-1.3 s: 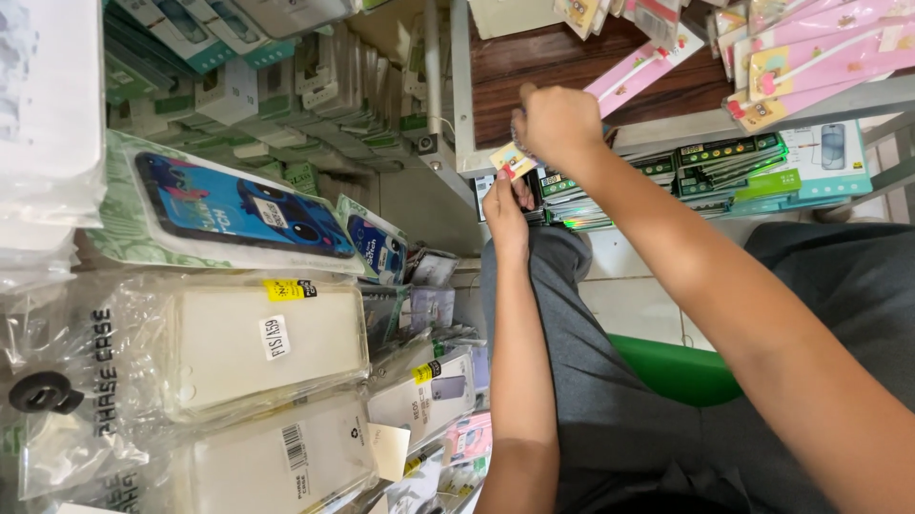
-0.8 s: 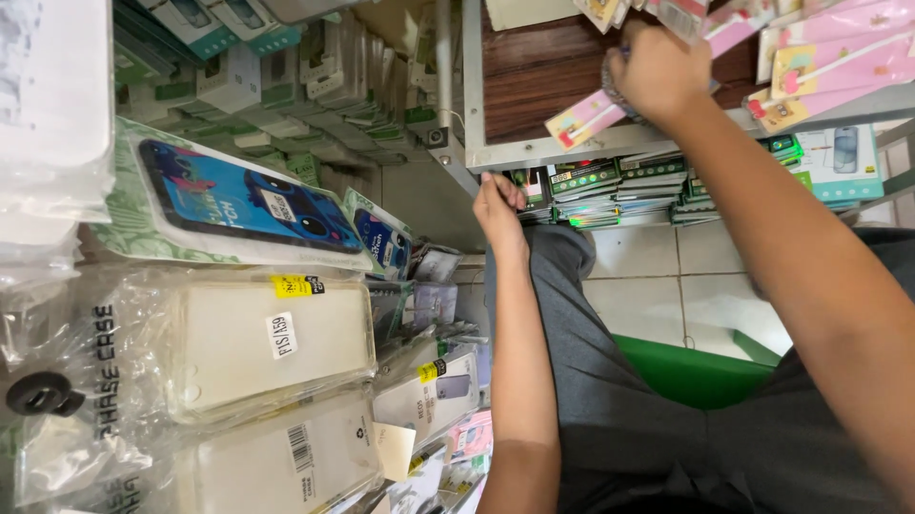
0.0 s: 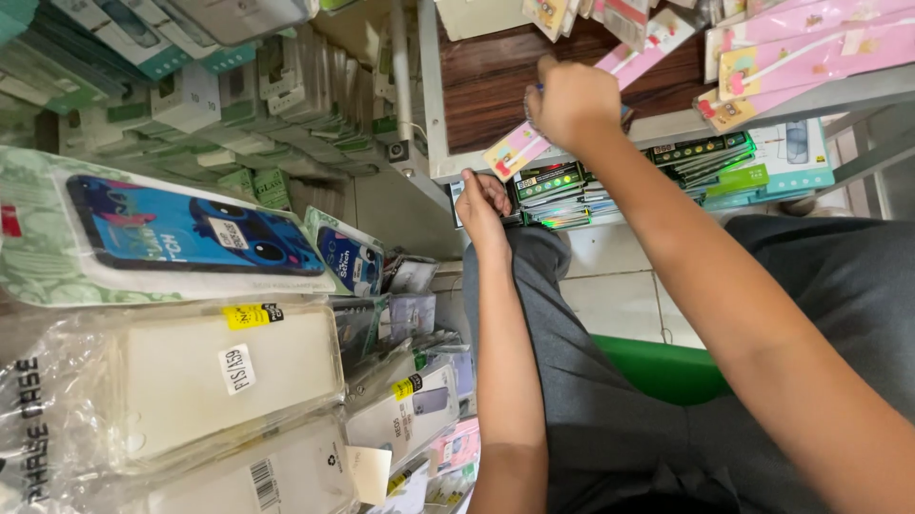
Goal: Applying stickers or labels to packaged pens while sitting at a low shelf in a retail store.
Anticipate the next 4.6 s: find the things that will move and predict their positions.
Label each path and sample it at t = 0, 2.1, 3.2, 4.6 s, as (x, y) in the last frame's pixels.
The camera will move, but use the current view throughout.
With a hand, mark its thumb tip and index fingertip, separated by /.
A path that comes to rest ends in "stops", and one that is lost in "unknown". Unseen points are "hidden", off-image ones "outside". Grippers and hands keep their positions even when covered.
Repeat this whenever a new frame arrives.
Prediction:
pink packaged pen: (589, 93) (564, 113) (564, 112) (545, 107)
blue patterned cloth: (540, 103) (609, 54) (523, 109) (510, 85)
right hand: (536, 88)/(556, 83) (615, 12)/(625, 14) (523, 97)/(537, 91) (513, 86)/(526, 87)

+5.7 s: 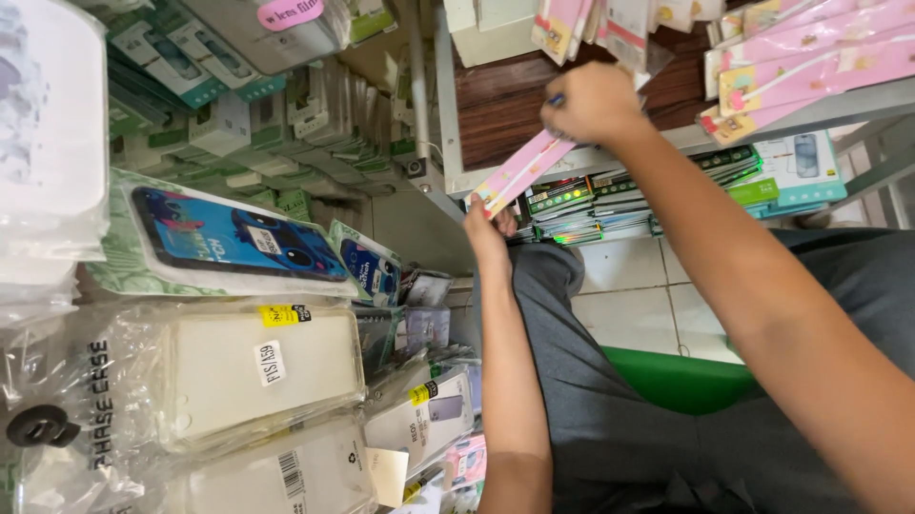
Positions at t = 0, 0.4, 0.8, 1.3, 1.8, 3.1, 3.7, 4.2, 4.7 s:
pink packaged pen: (560, 140) (548, 158) (551, 162) (544, 162) (542, 170) (549, 170) (544, 161) (549, 140) (550, 160)
blue patterned cloth: (558, 106) (549, 127) (470, 189) (466, 191) (584, 119) (472, 205) (581, 130) (583, 113) (585, 124)
left hand: (469, 197)/(497, 212) (455, 199)/(485, 209) (446, 193)/(475, 201) (429, 207)/(457, 206) (430, 220)/(466, 212) (452, 221)/(485, 216) (437, 210)/(473, 203) (490, 191)/(474, 187) (447, 215)/(426, 205)
right hand: (555, 111)/(561, 104) (542, 130)/(557, 129) (469, 194)/(483, 192) (460, 194)/(467, 192) (573, 124)/(584, 114) (470, 200)/(476, 189) (574, 106)/(584, 102) (580, 88)/(591, 91) (577, 108)/(595, 106)

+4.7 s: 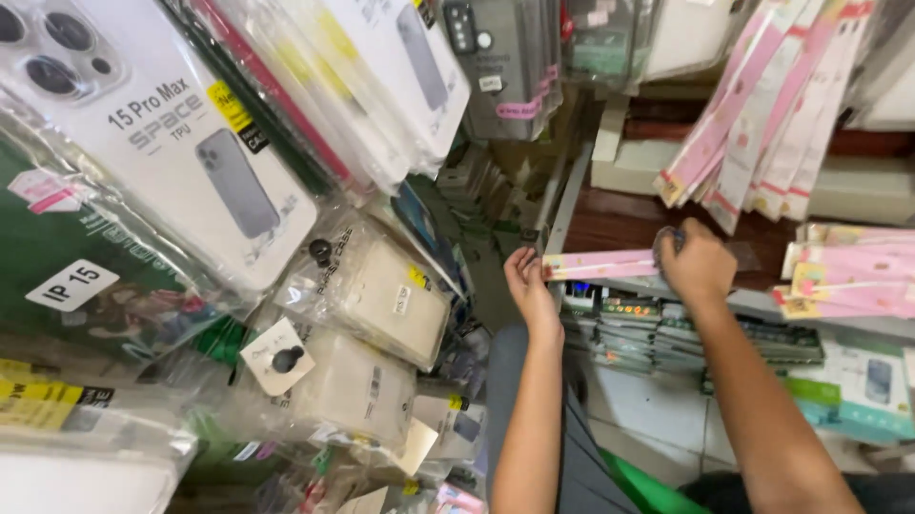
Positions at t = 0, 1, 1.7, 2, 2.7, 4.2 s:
left hand: (537, 260)/(525, 248) (542, 263)/(522, 254) (533, 260)/(536, 288) (540, 261)/(540, 291) (534, 263)/(538, 296) (536, 262)/(547, 285)

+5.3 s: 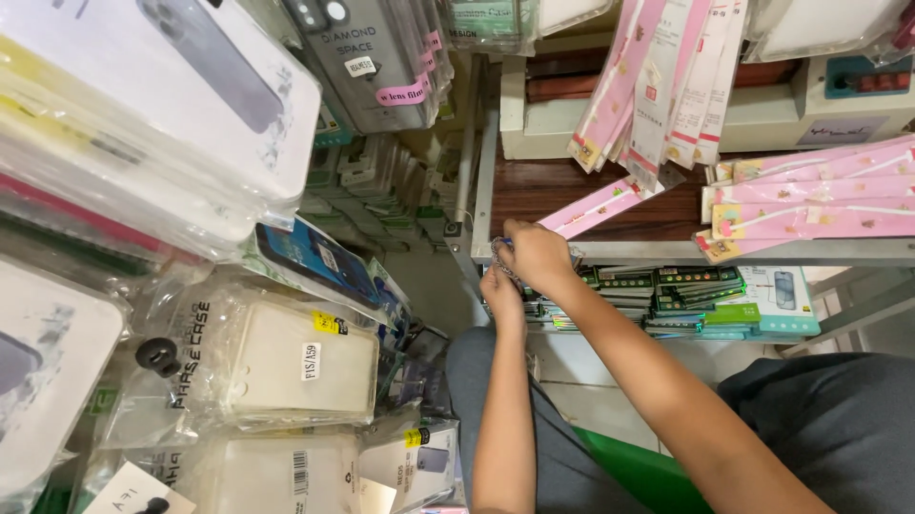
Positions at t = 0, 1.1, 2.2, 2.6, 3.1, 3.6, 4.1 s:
blue patterned cloth: (509, 254) (514, 251) (606, 201) (607, 197) (606, 199) (564, 215) (508, 230)
right hand: (503, 248)/(513, 242) (514, 244)/(522, 238) (601, 181)/(620, 175) (602, 179)/(627, 175) (601, 178)/(627, 175) (555, 209)/(569, 210) (500, 232)/(512, 240)

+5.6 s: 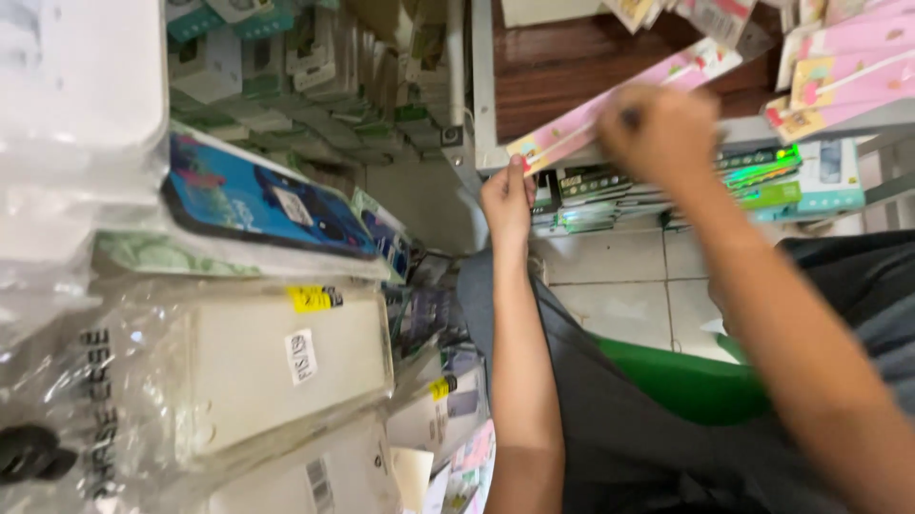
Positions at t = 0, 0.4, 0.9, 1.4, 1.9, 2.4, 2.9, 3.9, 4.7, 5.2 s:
pink packaged pen: (618, 107) (633, 111) (629, 112) (621, 116) (631, 111) (613, 107) (614, 110) (599, 113) (576, 138) (568, 164)
blue patterned cloth: (629, 121) (525, 153) (553, 128) (635, 89) (660, 73) (498, 162) (562, 112) (627, 55) (809, 212) (871, 214)
left hand: (514, 159)/(532, 190) (512, 166)/(528, 195) (510, 159)/(528, 192) (510, 157)/(527, 188) (515, 160)/(529, 192) (505, 171)/(524, 191) (500, 160)/(519, 189) (488, 161)/(504, 173) (464, 176)/(495, 192) (517, 196)/(529, 208)
right hand: (604, 117)/(615, 122) (516, 134)/(530, 134) (547, 121)/(562, 120) (630, 74)/(643, 73) (664, 47)/(680, 52) (493, 173)/(511, 157) (553, 123)/(572, 111) (655, 51)/(661, 57) (786, 167)/(782, 174) (859, 157)/(840, 167)

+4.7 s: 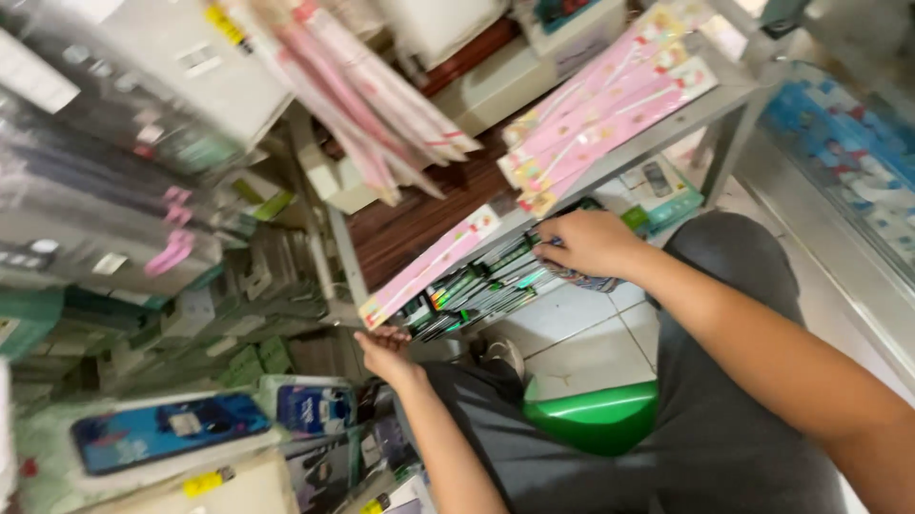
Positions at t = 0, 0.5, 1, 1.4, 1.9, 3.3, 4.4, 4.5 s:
pink packaged pen: (429, 267) (420, 294) (516, 283) (616, 161) (618, 155) (610, 153) stops
blue patterned cloth: (579, 271) (608, 262) (618, 310) (628, 190) (621, 193) (604, 215) (611, 222) (612, 223)
pink packaged pen: hidden hidden hidden hidden hidden hidden (260, 104) (234, 95)
left hand: (354, 331)/(384, 331) (392, 333)/(403, 338) (484, 324)/(498, 324) (586, 196)/(601, 204) (592, 216)/(600, 205) (472, 259)/(452, 235) (303, 124)/(262, 113) (280, 108)/(239, 96)
right hand: (541, 251)/(552, 250) (570, 233)/(576, 237) (573, 300)/(569, 297) (612, 183)/(623, 152) (615, 188)/(622, 166) (593, 189)/(585, 177) (596, 189)/(592, 183) (596, 190)/(591, 183)

